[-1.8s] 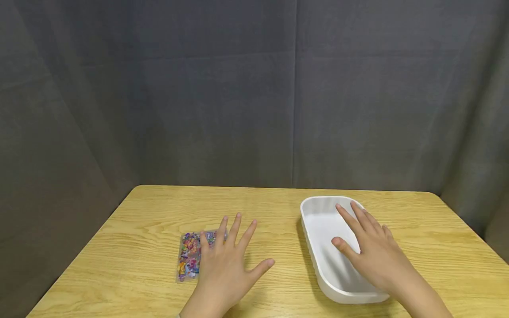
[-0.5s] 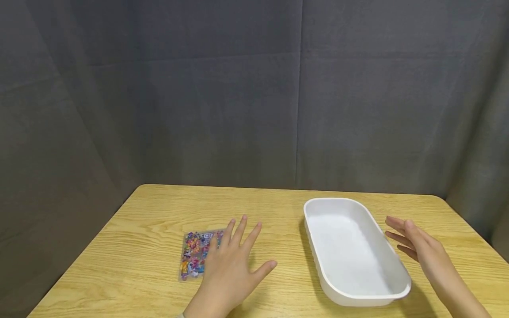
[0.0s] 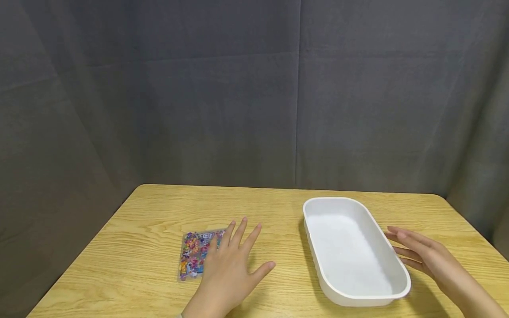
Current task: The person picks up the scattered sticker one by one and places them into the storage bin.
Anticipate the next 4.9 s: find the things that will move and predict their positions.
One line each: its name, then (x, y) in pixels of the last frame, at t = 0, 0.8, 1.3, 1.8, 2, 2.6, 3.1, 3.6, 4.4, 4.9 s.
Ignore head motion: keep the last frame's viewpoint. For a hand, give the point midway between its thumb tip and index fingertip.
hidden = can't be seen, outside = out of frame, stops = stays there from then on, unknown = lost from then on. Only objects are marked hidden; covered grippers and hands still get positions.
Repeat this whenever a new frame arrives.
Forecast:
white plastic storage bin: (352, 251) (352, 251) (352, 251) (342, 244) (338, 242) (334, 240) stops
left hand: (268, 238) (257, 242) (232, 238) (212, 238) (210, 239) (207, 248) (208, 250) (205, 253) stops
right hand: (384, 228) (382, 241) (379, 241) unknown

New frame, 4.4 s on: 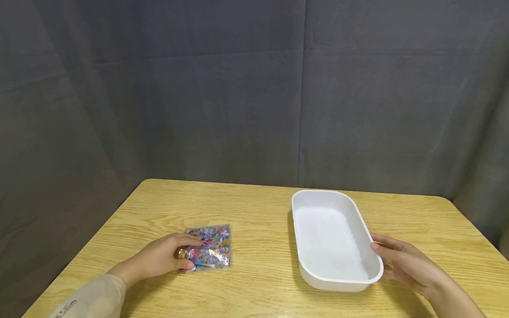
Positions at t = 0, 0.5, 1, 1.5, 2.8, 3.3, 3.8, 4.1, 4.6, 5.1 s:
clear cartoon sticker sheet: (205, 247) (205, 247) (208, 243) (215, 235) (281, 227) (309, 227) (331, 240) (337, 248) (338, 254) (334, 249)
left hand: (205, 248) (204, 247) (207, 238) (216, 228) (275, 221) (299, 222) (318, 232) (322, 238) (322, 244) (320, 246)

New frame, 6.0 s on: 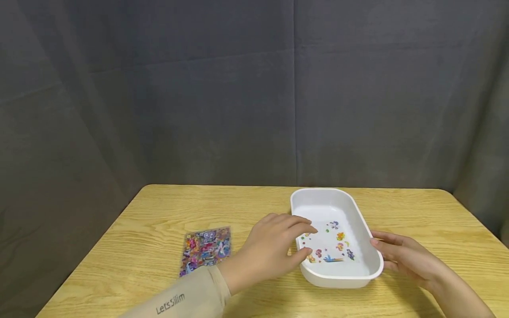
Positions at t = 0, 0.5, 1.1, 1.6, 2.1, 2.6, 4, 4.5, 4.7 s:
left hand: (311, 236) (283, 241) (251, 247) (231, 248) (218, 251) (207, 250) (203, 253) stops

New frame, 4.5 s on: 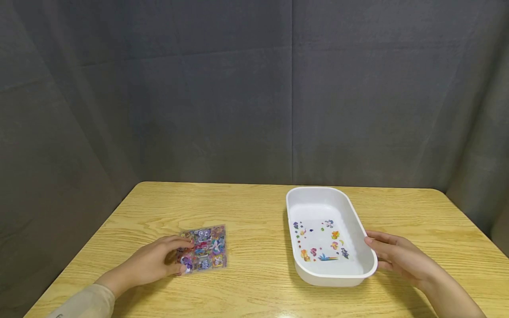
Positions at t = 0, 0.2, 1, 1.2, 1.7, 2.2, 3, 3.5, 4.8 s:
clear cartoon sticker sheet: (201, 248) (201, 248) (199, 245) (197, 244) (199, 240) (206, 237) (230, 231) (241, 229) (259, 228)
left hand: (197, 251) (197, 251) (195, 244) (194, 240) (198, 237) (205, 234) (227, 228) (235, 226) (253, 225)

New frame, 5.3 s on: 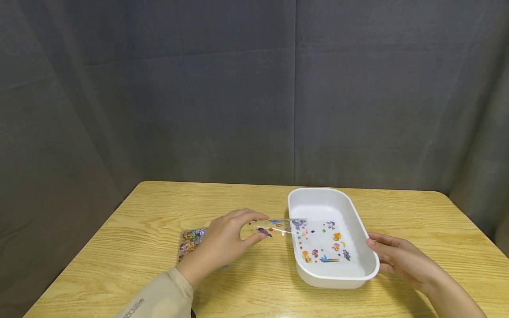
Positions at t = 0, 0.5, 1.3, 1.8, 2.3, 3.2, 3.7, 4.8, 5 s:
clear cartoon sticker sheet: (276, 228) (289, 228) (324, 231) (334, 242) (334, 244) (319, 243) stops
left hand: (268, 223) (279, 222) (307, 224) (317, 232) (318, 236) (313, 233) (304, 231) (264, 231) (258, 231)

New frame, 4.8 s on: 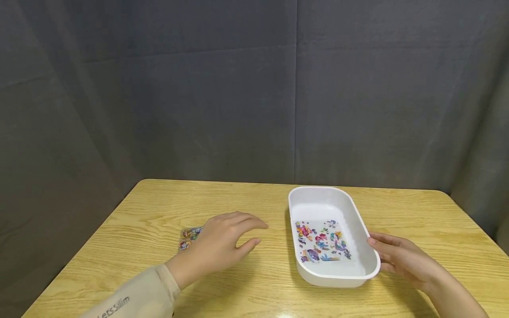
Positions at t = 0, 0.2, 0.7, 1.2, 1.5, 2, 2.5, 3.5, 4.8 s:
left hand: (264, 229) (259, 229) (242, 233) (225, 237) (217, 241) (206, 241) (203, 245) (200, 250) (201, 251)

